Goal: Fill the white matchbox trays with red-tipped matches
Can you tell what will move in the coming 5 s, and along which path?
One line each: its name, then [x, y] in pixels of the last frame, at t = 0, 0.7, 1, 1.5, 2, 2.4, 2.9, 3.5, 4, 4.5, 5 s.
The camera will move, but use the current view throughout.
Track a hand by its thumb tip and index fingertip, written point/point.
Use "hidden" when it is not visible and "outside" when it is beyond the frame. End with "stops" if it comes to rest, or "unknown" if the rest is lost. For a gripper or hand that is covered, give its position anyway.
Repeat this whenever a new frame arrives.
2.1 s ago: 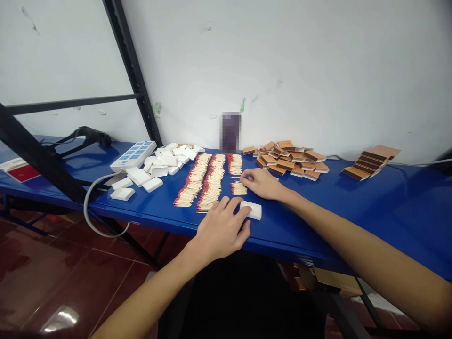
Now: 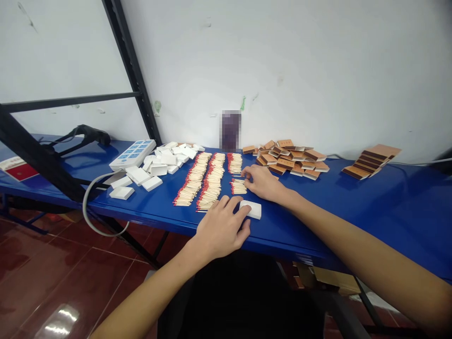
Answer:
right hand: [248, 180]/[241, 178] [236, 178]/[236, 182] [237, 180]/[236, 182] [242, 174]/[237, 172] stops

